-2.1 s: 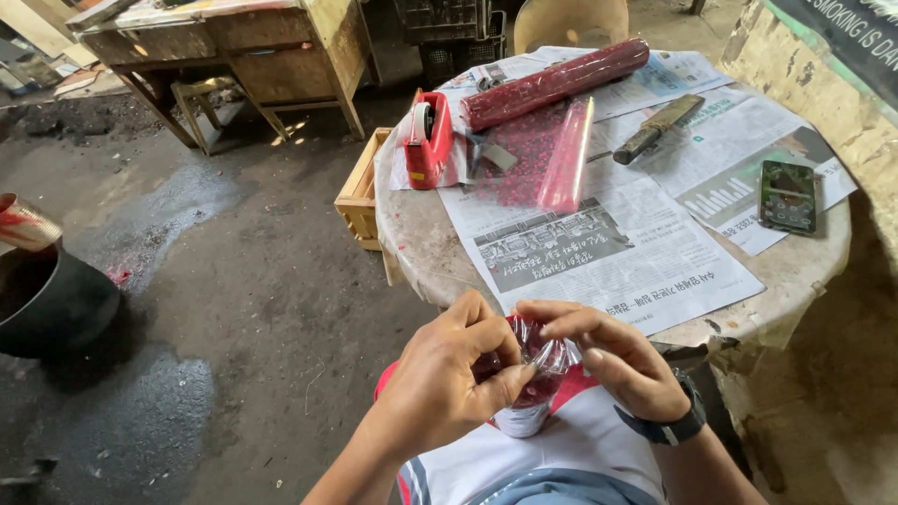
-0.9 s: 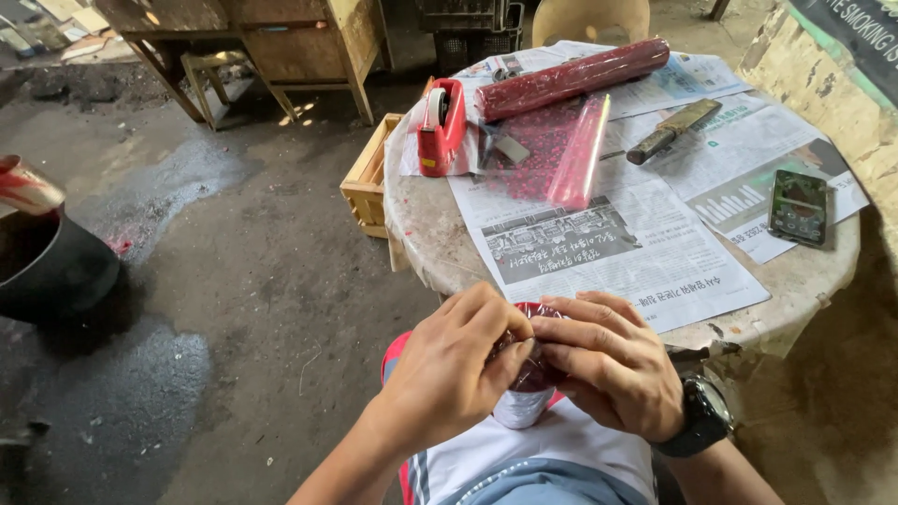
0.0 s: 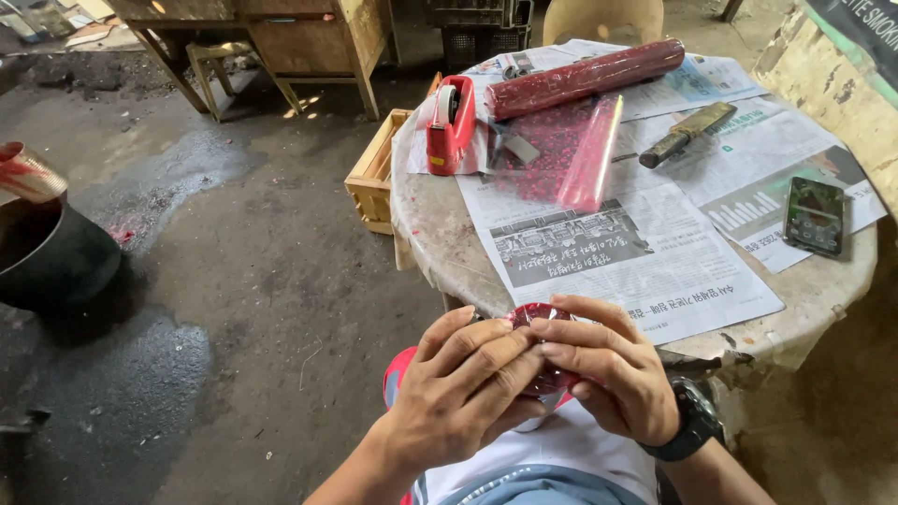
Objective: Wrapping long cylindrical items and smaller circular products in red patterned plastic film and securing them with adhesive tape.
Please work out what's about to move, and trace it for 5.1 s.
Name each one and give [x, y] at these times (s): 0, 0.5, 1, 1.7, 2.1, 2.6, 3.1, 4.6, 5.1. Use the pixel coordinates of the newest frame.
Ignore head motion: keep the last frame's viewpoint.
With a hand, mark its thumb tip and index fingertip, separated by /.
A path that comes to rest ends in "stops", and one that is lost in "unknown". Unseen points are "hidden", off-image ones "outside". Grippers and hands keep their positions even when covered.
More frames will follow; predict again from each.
long red cylinder wrapped in dotted film: [542, 353] [538, 348] [548, 341] [553, 311] [555, 317] [555, 316] [549, 305] [555, 326] [557, 341]
left hand: [551, 406]/[539, 355] [539, 393]/[531, 345] [408, 163]/[412, 163] [440, 114]/[425, 129] [437, 103]/[427, 119] [431, 133]/[430, 140] [438, 144]/[435, 152] [543, 359]/[571, 336] [565, 360]/[559, 311]
right hand: [585, 388]/[547, 349] [580, 377]/[546, 341] [587, 390]/[567, 345] [555, 331]/[554, 308] [557, 342]/[564, 317] [573, 337]/[573, 332] [567, 331]/[566, 321] [579, 355]/[555, 317] [575, 372]/[557, 333]

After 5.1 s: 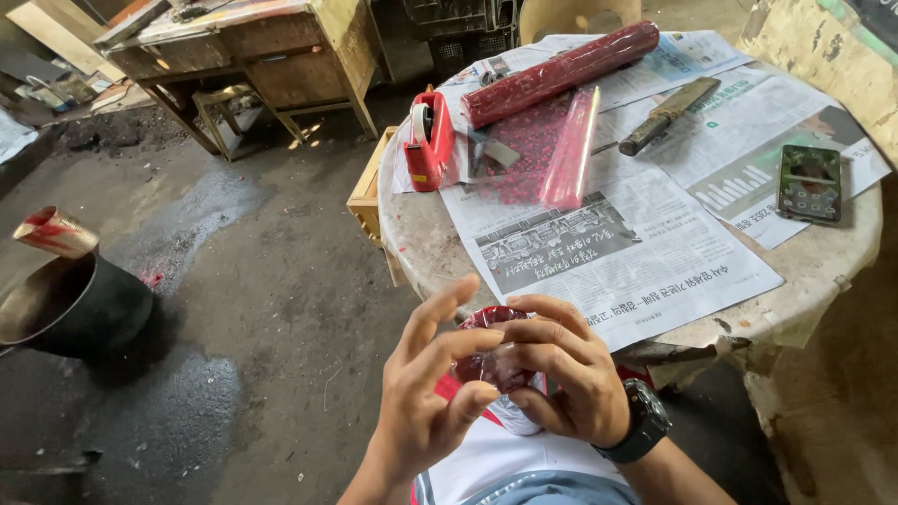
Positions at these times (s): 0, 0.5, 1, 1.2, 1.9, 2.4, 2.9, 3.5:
long red cylinder wrapped in dotted film: [501, 365] [492, 376] [487, 379] [485, 386] [490, 394] [486, 402] [488, 405] [492, 396]
left hand: [486, 392]/[495, 337] [477, 322]/[469, 334] [474, 321]/[464, 342] [479, 326]/[460, 342] [469, 350]/[480, 331] [492, 346]/[471, 352] [481, 329]/[480, 318] [479, 417]/[500, 332]
right hand: [517, 396]/[504, 356] [511, 401]/[504, 363] [513, 407]/[517, 366] [514, 417]/[521, 377] [518, 427]/[522, 381] [521, 440]/[518, 384] [528, 441]/[503, 391] [532, 436]/[511, 384]

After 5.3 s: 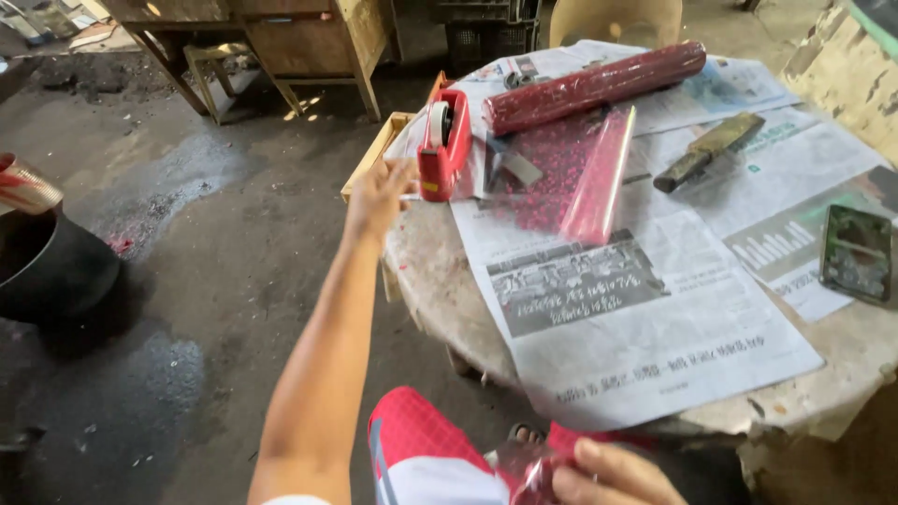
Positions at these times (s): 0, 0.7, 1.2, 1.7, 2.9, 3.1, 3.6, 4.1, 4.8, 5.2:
long red cylinder wrapped in dotted film: hidden hidden [554, 427] [551, 430] outside outside outside outside outside outside
left hand: [410, 163]/[414, 180] [427, 150]/[413, 147] [420, 170]/[424, 183] [407, 211]/[409, 221] outside outside outside outside outside outside

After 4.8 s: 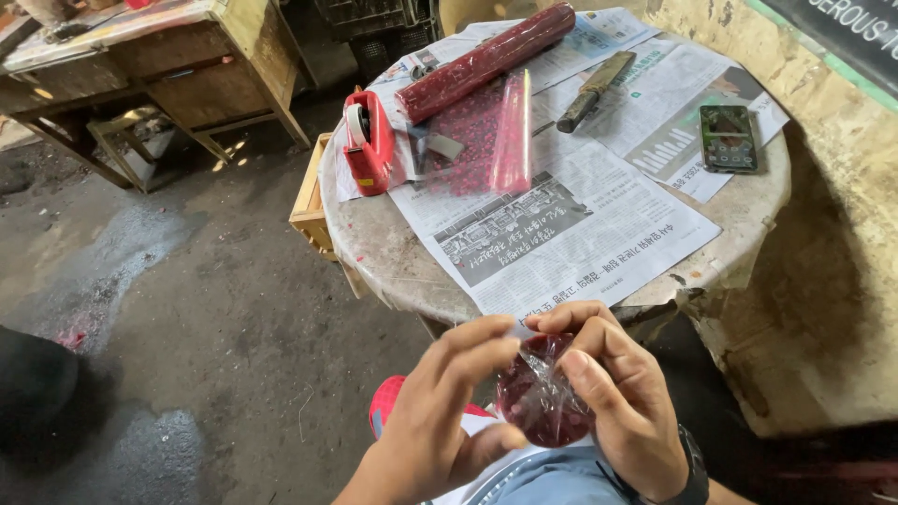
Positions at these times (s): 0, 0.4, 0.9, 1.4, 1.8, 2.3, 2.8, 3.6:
long red cylinder wrapped in dotted film: [544, 396] [551, 384] [559, 388] [562, 390] [555, 396] [558, 402] [531, 387] [517, 378]
left hand: [514, 442]/[510, 348] [554, 483]/[543, 388] [562, 490]/[552, 391] [562, 482]/[559, 393] [563, 484]/[556, 384] [568, 492]/[548, 397] [545, 458]/[524, 387] [513, 481]/[484, 362]
right hand: [575, 355]/[576, 387] [576, 345]/[581, 378] [577, 356]/[577, 377] [588, 357]/[582, 373] [573, 362]/[580, 384] [571, 360]/[575, 347] [549, 441]/[534, 377] [534, 426]/[536, 351]

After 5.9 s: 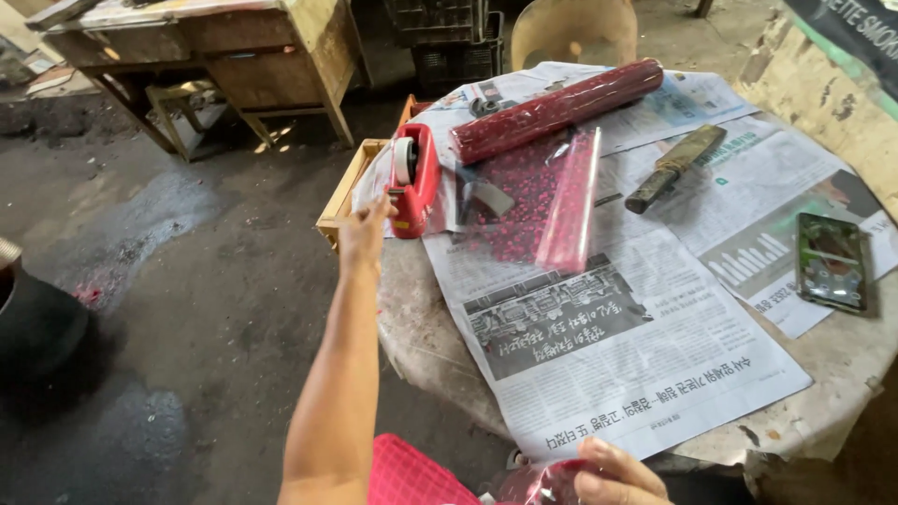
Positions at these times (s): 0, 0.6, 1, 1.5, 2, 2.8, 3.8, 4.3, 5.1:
long red cylinder wrapped in dotted film: [544, 485] outside outside outside outside outside outside outside outside
left hand: [386, 196]/[393, 211] [375, 250]/[374, 257] [367, 408]/[428, 399] outside outside outside outside outside outside
right hand: [581, 497]/[579, 479] outside outside outside outside outside outside outside outside

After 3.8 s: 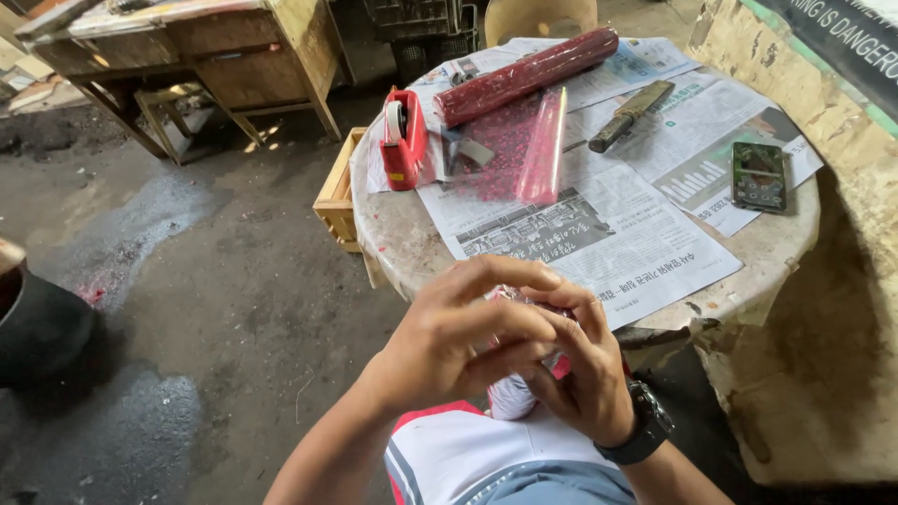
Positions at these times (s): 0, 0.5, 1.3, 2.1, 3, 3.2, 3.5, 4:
long red cylinder wrapped in dotted film: [516, 358] [522, 358] [523, 370] [534, 378] [555, 362] [552, 346] [547, 346] [540, 347]
left hand: [536, 343]/[546, 337] [537, 298]/[528, 306] [539, 312]/[524, 318] [520, 313]/[520, 294] [502, 377]/[530, 297] [540, 412]/[546, 297] [546, 412]/[534, 287] [555, 393]/[554, 327]
right hand: [527, 366]/[522, 307] [523, 389]/[559, 300] [533, 405]/[536, 369] [533, 425]/[532, 348] [552, 415]/[558, 299] [547, 400]/[551, 297] [537, 395]/[543, 306] [531, 391]/[558, 297]

